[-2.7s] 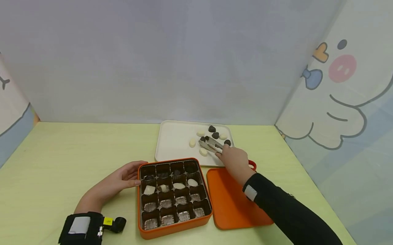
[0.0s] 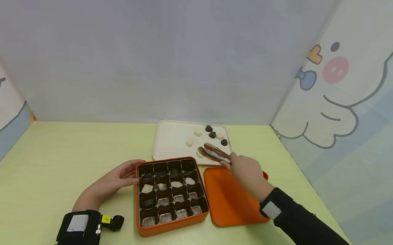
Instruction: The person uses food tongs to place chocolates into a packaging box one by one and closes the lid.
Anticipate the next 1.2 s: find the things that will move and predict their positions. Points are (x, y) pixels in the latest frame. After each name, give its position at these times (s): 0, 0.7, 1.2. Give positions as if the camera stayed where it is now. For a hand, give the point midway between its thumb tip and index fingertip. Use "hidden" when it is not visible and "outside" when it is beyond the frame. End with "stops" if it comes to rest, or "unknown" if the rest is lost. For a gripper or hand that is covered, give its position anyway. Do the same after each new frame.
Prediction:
metal food tongs with red handle: (219, 155) (224, 145) (221, 138)
right hand: (221, 162) (222, 153) (219, 146)

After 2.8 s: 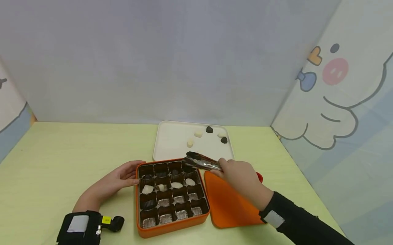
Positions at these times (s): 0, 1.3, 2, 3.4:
metal food tongs with red handle: (206, 163) (211, 159) (223, 151) (214, 136)
dark chocolate: (189, 157) (164, 203) stops
right hand: (213, 167) (215, 166) (222, 156) (212, 143)

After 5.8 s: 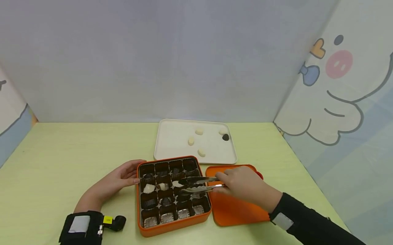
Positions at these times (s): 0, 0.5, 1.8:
metal food tongs with red handle: (205, 184) (228, 161) (232, 139)
right hand: (212, 179) (230, 166) (228, 150)

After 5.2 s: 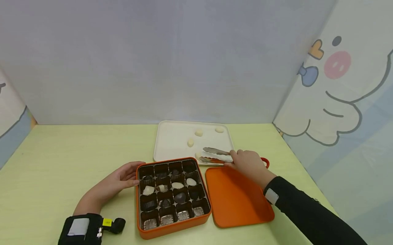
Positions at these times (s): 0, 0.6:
metal food tongs with red handle: (219, 157) (212, 151)
right hand: (223, 158) (215, 155)

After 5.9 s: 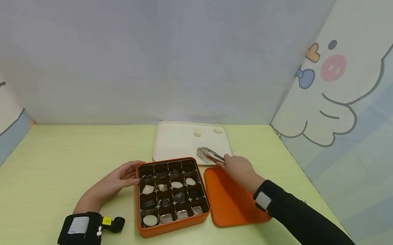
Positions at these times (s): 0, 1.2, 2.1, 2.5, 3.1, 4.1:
metal food tongs with red handle: (214, 157) (187, 192) (187, 201) (212, 158) (216, 154) (203, 139)
white chocolate: (201, 151) (166, 192) (166, 218) stops
right hand: (217, 161) (199, 188) (200, 192) (216, 165) (218, 160) (204, 145)

